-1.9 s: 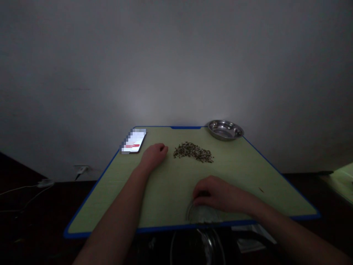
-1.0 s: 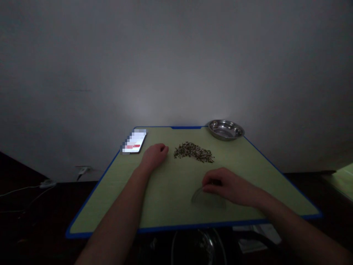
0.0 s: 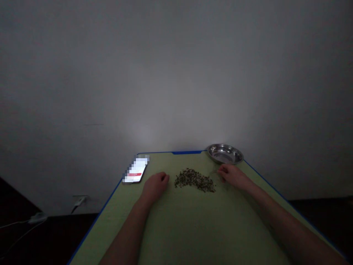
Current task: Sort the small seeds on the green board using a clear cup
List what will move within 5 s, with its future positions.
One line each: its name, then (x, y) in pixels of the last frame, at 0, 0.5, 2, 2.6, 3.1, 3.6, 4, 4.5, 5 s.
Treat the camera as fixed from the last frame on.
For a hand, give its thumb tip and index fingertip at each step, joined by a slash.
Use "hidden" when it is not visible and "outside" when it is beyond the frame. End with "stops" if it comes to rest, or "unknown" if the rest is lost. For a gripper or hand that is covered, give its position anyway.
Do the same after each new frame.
clear plastic protractor: (218, 177) (197, 166) (198, 193) (210, 195) (201, 194) (200, 194) (198, 193) (197, 193) (199, 196)
pile of small seeds: (194, 180) (194, 180) (188, 184) (191, 185) (189, 185) stops
right hand: (219, 171)/(220, 175) (196, 162)/(196, 163) (199, 191)/(194, 192) (212, 192)/(207, 195) (201, 191)/(197, 192) (199, 189)/(194, 190) (196, 188)/(193, 189) (195, 187)/(191, 188) (196, 191)/(193, 193)

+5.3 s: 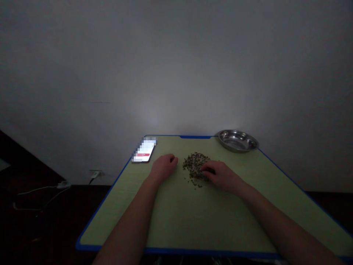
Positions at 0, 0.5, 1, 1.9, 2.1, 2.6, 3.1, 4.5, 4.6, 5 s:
clear plastic protractor: (204, 178) (205, 177) (194, 178) (194, 198) (197, 201) (209, 208) (214, 226) (220, 239) (221, 239) (245, 170)
pile of small seeds: (196, 166) (196, 166) (199, 164) (204, 166) stops
right hand: (203, 173)/(201, 174) (202, 170)/(199, 171) (193, 171)/(190, 171) (191, 190)/(186, 191) (193, 193)/(189, 195) (203, 201)/(200, 201) (208, 215)/(204, 215) (213, 230)/(209, 231) (214, 227)/(211, 228) (241, 165)/(242, 168)

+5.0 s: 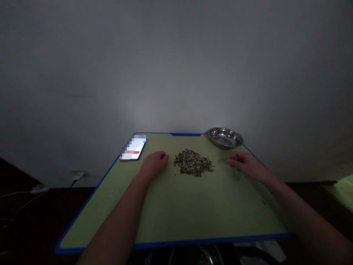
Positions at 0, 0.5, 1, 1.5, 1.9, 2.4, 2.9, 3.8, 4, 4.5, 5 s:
clear plastic protractor: (231, 165) (215, 166) (212, 177) (222, 182) (211, 184) (210, 180) (200, 181) (198, 178) (199, 178) (196, 179) (197, 177)
right hand: (228, 160)/(228, 163) (214, 161)/(214, 162) (210, 171)/(211, 173) (220, 175)/(221, 179) (208, 178)/(208, 180) (207, 176)/(207, 179) (198, 176)/(198, 179) (196, 172)/(197, 174) (196, 172)/(198, 176) (193, 173)/(194, 175) (194, 169)/(195, 171)

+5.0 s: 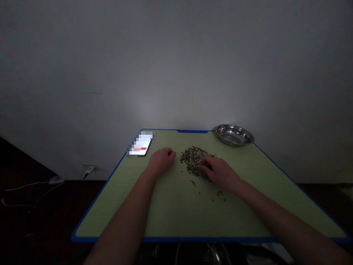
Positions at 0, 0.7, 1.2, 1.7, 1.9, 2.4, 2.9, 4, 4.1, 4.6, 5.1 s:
clear plastic protractor: (204, 174) (200, 171) (193, 169) (184, 173) (181, 176) (180, 185) (193, 193) (223, 188) (228, 188) (252, 205) (248, 202)
right hand: (201, 166)/(202, 168) (197, 163)/(198, 165) (192, 162)/(193, 164) (181, 168)/(181, 168) (180, 170)/(178, 172) (179, 178)/(174, 183) (188, 186)/(185, 190) (220, 180)/(218, 183) (226, 178)/(224, 182) (250, 196)/(247, 199) (245, 190)/(242, 193)

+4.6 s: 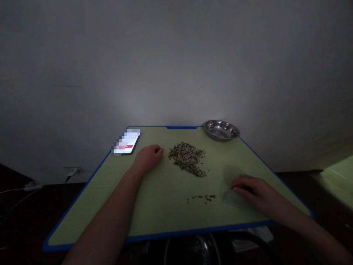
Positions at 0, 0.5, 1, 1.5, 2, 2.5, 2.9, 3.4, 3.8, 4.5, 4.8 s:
clear plastic protractor: (236, 197) (232, 194) (229, 193) (222, 183) (218, 186) (217, 190) (210, 182) (204, 194) (199, 195) (211, 192) (219, 199)
right hand: (234, 188)/(231, 191) (230, 183)/(227, 186) (228, 185)/(225, 188) (219, 175)/(217, 178) (216, 176)/(215, 180) (213, 181)/(212, 185) (207, 174)/(206, 177) (199, 183)/(201, 185) (196, 184)/(199, 186) (209, 184)/(213, 188) (216, 188)/(219, 192)

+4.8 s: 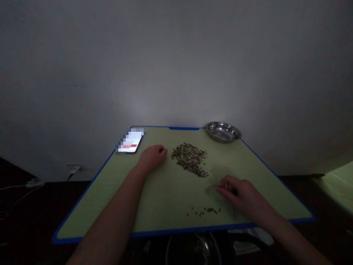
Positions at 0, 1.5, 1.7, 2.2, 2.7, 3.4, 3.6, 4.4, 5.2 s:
clear plastic protractor: (221, 199) (202, 211) (204, 215) (204, 217) (201, 207) (198, 219) (199, 218) (201, 223) (219, 194)
right hand: (218, 188)/(221, 192) (197, 206)/(202, 201) (198, 209)/(203, 204) (198, 212)/(200, 209) (196, 201)/(200, 199) (192, 213)/(195, 211) (194, 213)/(197, 212) (196, 220)/(199, 218) (221, 189)/(215, 193)

